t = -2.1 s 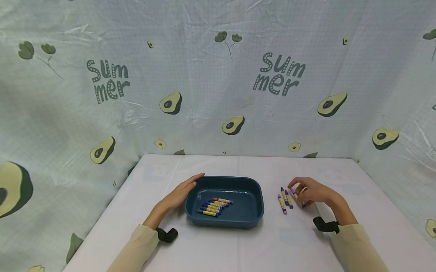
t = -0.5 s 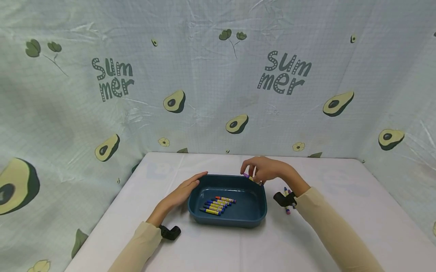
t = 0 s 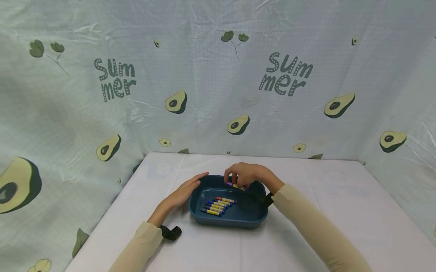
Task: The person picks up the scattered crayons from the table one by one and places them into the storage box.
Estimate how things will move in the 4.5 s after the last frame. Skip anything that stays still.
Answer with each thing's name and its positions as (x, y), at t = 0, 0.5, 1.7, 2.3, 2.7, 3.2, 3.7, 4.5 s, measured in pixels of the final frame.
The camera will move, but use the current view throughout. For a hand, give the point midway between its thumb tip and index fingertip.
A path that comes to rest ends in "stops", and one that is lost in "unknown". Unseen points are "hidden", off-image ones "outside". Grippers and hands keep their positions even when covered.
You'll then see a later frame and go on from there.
light purple crayon with yellow wrapper: (236, 187) (231, 193) (231, 200) stops
right hand: (229, 185) (223, 191) (222, 198) (222, 198) (229, 191) (253, 185) (281, 191) (290, 194)

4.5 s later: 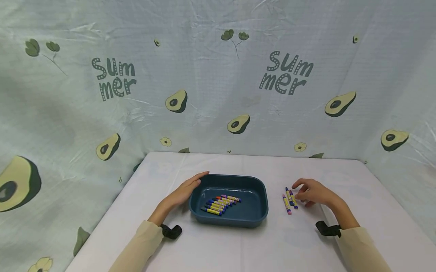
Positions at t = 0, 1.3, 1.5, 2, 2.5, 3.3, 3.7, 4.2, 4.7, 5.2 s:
dark purple crayon with yellow wrapper: (294, 199) (297, 200) (298, 201) (299, 201) (299, 201) (298, 197) (297, 196) (296, 194) (289, 188) (271, 184)
right hand: (291, 194) (291, 196) (291, 196) (291, 197) (292, 198) (292, 194) (291, 193) (289, 190) (282, 185) (263, 181)

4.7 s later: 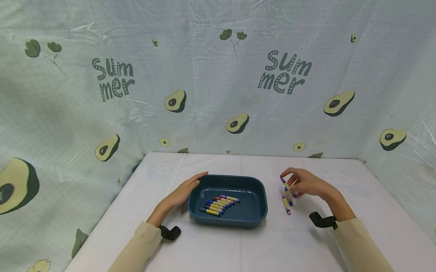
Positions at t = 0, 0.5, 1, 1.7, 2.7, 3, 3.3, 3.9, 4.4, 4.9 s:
dark purple crayon with yellow wrapper: (288, 187) (271, 183) (250, 183) (234, 192) (234, 197) stops
right hand: (281, 184) (263, 181) (243, 182) (228, 191) (227, 195) (226, 196) (227, 196) (229, 192) (250, 182) (278, 184)

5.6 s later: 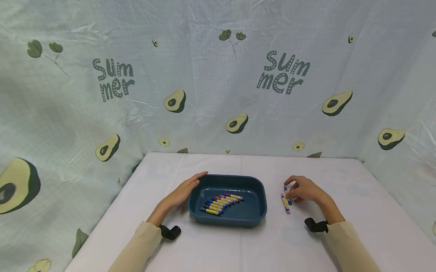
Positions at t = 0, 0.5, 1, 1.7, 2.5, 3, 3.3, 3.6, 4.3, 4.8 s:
blue crayon with yellow wrapper: (288, 196) (289, 196) (292, 195) (293, 195) (292, 193) (289, 190) (287, 189) (284, 185) (251, 179) (239, 188)
right hand: (282, 190) (284, 191) (287, 190) (287, 193) (286, 189) (282, 187) (280, 185) (276, 183) (245, 178) (232, 188)

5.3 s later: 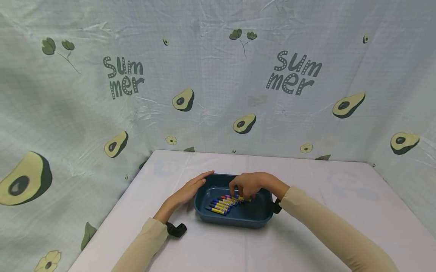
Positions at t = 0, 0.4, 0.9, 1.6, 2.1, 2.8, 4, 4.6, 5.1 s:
blue crayon with yellow wrapper: (242, 199) (240, 206) (240, 212) (241, 215) stops
right hand: (235, 199) (233, 207) (234, 212) (234, 212) (242, 198) (280, 189) (287, 201) stops

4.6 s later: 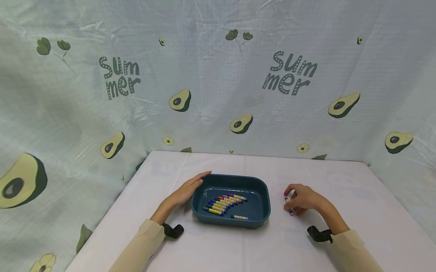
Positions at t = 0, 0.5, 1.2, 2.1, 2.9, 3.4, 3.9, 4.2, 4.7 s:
pink crayon with yellow wrapper: (289, 206) (290, 206) (289, 208) (289, 204) (286, 197) (275, 187) (257, 184) (246, 187) (237, 199)
right hand: (282, 202) (282, 203) (282, 204) (281, 199) (279, 194) (268, 185) (248, 182) (237, 186) (229, 200)

